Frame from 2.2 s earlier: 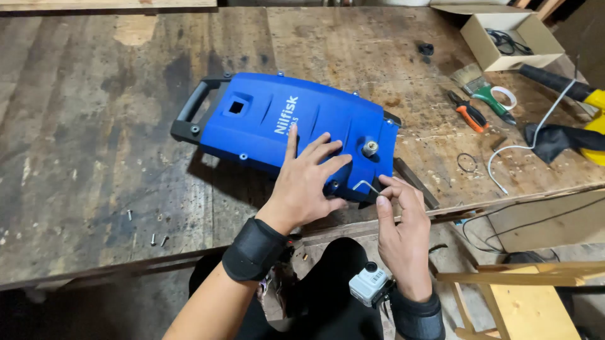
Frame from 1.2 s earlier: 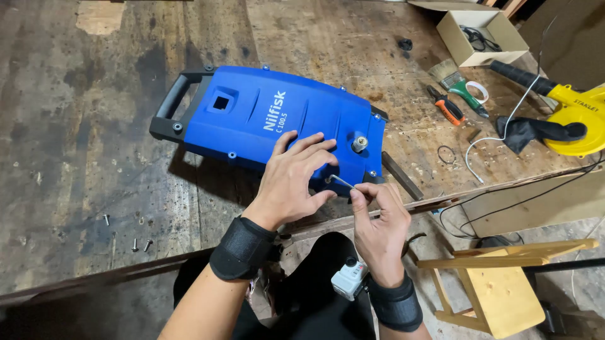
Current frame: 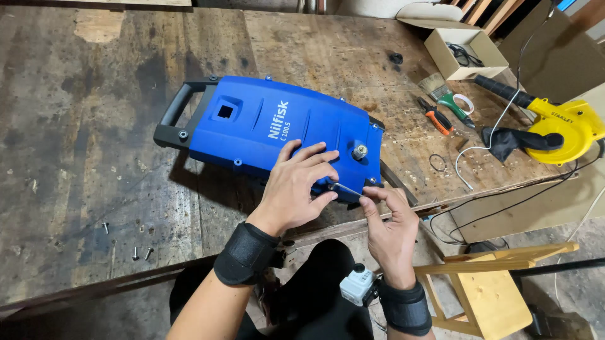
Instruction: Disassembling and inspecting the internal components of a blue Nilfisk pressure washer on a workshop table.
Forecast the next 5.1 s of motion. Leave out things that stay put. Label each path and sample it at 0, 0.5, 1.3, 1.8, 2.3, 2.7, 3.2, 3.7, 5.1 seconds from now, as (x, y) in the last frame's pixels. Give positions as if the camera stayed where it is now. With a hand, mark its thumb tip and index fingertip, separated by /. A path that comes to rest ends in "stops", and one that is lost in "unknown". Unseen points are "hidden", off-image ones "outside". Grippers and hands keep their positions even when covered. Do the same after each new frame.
silver hex key: (348, 190) (349, 180) hidden hidden (349, 193) (340, 173) (335, 183) (330, 194) (337, 187)
left hand: (333, 197)/(331, 181) (333, 197)/(336, 168) (347, 226)/(327, 130) (324, 189)/(325, 129) (339, 193)/(332, 139) (338, 193)/(330, 141) (325, 176)/(320, 125) (333, 176)/(327, 134) (335, 182)/(328, 177)
right hand: (363, 199)/(367, 190) (363, 179)/(369, 172) (326, 172)/(323, 160) (306, 223)/(310, 203) (363, 209)/(366, 199) (350, 168)/(349, 160) (313, 193)/(314, 177) (310, 235)/(323, 217) (342, 197)/(345, 191)

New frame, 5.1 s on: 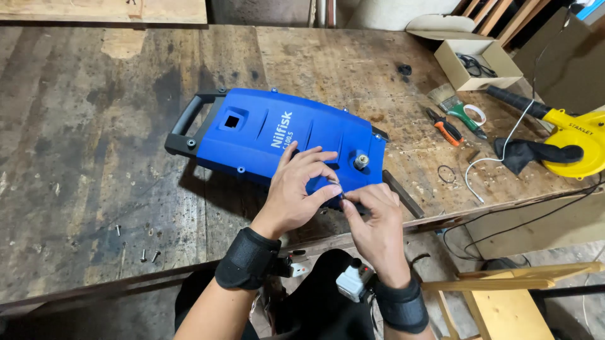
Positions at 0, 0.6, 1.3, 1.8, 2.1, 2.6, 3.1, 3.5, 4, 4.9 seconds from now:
silver hex key: (340, 194) (345, 179) (341, 188) (348, 188) (343, 175) (349, 188) (350, 189) (354, 177) (348, 191) (350, 190)
left hand: (337, 189)/(331, 184) (341, 192)/(345, 181) (340, 190)/(348, 185) (341, 191)/(345, 187) (347, 190)/(336, 188) (344, 196)/(350, 189) (347, 192)/(336, 188) (346, 196)/(343, 185) (345, 194)/(349, 189) (346, 192)/(349, 189)
right hand: (344, 204)/(348, 198) (338, 189)/(344, 189) (336, 197)/(339, 190) (334, 197)/(340, 192) (328, 197)/(340, 194) (332, 196)/(339, 189) (329, 197)/(343, 193) (338, 194)/(346, 198) (334, 196)/(339, 191) (334, 193)/(339, 189)

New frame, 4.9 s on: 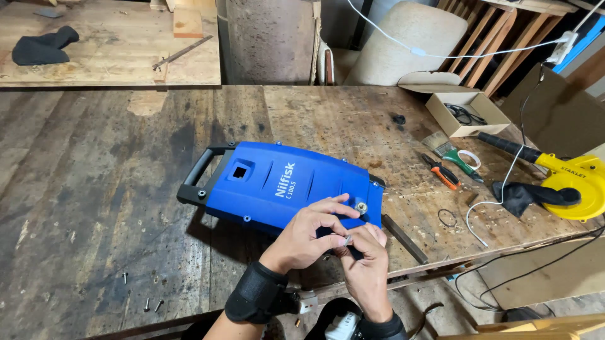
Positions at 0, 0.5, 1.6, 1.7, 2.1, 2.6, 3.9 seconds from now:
left hand: (344, 243)/(346, 239) (348, 244)/(343, 237) (338, 245)/(345, 241) (338, 245)/(341, 244) (347, 244)/(331, 239) (344, 244)/(336, 241) (343, 243)/(338, 240)

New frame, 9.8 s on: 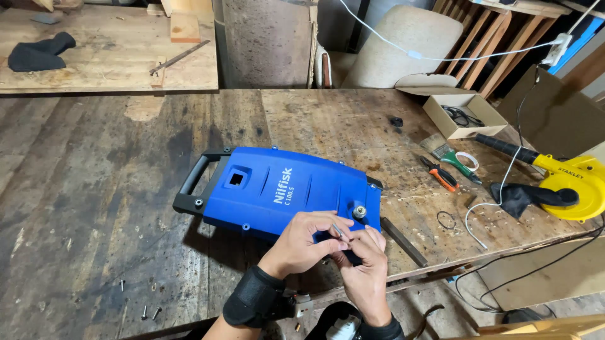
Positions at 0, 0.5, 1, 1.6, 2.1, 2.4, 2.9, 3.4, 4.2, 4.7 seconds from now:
blue Nilfisk pressure washer: (285, 197) (285, 197) (285, 197) (285, 197) (285, 197) (285, 197) (285, 197) (285, 197) (285, 197) (298, 201)
silver hex key: (337, 231) (341, 232) (339, 231) (338, 228) (123, 320) outside outside outside outside (424, 314)
left hand: (343, 244)/(341, 242) (344, 249)/(334, 245) (343, 243)/(343, 241) (347, 242)/(329, 242) (154, 317)/(138, 326) outside outside outside outside/(349, 330) (393, 262)/(378, 227)
right hand: (329, 250)/(338, 241) (329, 251)/(338, 244) (332, 250)/(339, 244) (331, 252)/(336, 248) (262, 299)/(262, 288) (162, 327)/(158, 316) (131, 324)/(126, 323) outside/(174, 328) (369, 333)/(369, 320) (444, 312)/(441, 301)

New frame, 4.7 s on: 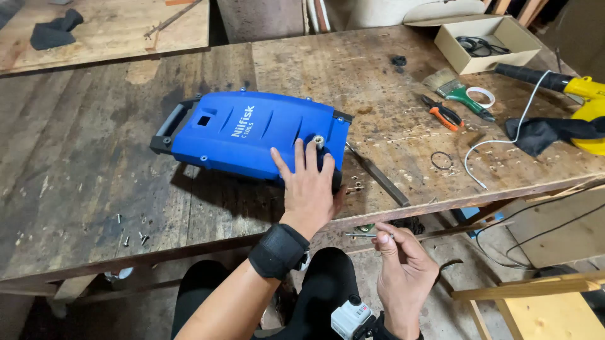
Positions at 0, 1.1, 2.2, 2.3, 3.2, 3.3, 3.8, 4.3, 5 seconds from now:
blue Nilfisk pressure washer: (253, 135) (247, 134) (233, 138) stops
silver hex key: (362, 235) (316, 238) (258, 188) (258, 186) (254, 191) (255, 191) (265, 192) (274, 193) (272, 190)
left hand: (344, 191)/(327, 155) (271, 216)/(277, 172) (276, 225)/(273, 178) (278, 229)/(274, 177) (271, 199)/(273, 187) (271, 201)/(275, 182) (271, 202)/(277, 186) (276, 203)/(277, 186) (278, 205)/(273, 180)
right hand: (381, 232)/(380, 224) (330, 229)/(331, 215) (259, 188)/(260, 185) (259, 188)/(259, 184) (250, 197)/(257, 192) (250, 197)/(256, 191) (254, 202)/(254, 190) (276, 199)/(280, 183) (286, 187)/(273, 186)

